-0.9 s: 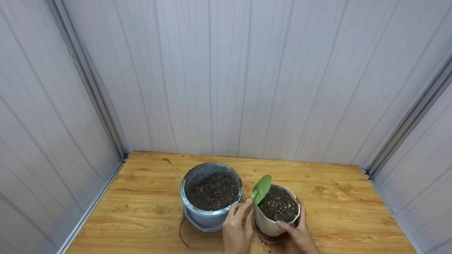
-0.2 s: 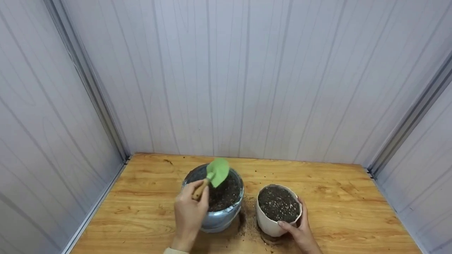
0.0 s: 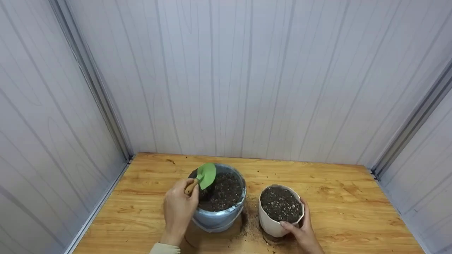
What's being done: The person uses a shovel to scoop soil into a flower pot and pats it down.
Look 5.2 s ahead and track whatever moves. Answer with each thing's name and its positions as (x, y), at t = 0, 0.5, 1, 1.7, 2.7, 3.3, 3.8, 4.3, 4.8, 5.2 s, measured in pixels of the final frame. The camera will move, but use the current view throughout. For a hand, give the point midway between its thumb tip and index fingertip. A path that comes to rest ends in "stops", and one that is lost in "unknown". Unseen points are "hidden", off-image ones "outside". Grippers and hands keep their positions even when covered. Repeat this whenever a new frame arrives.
small green shovel with wooden handle: (203, 179) (200, 183) (206, 190) (208, 191) (209, 188) (232, 184) (260, 194) (269, 200) (271, 197) (265, 193)
left hand: (193, 182) (193, 184) (199, 187) (200, 188) (197, 187) (218, 184) (248, 191) (261, 197) (262, 199) (257, 197)

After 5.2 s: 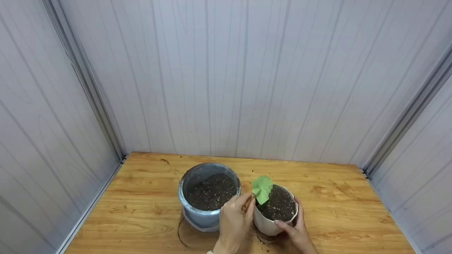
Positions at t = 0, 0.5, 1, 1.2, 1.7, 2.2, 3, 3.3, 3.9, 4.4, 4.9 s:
small green shovel with wooden handle: (259, 192) (270, 196) (263, 190) (266, 194) (267, 208) (269, 210) (264, 204) (262, 206) (261, 200) (268, 203) (268, 204)
left hand: (251, 196) (260, 201) (254, 197) (255, 199) (257, 211) (259, 211) (253, 206) (252, 209) (253, 203) (258, 205) (256, 206)

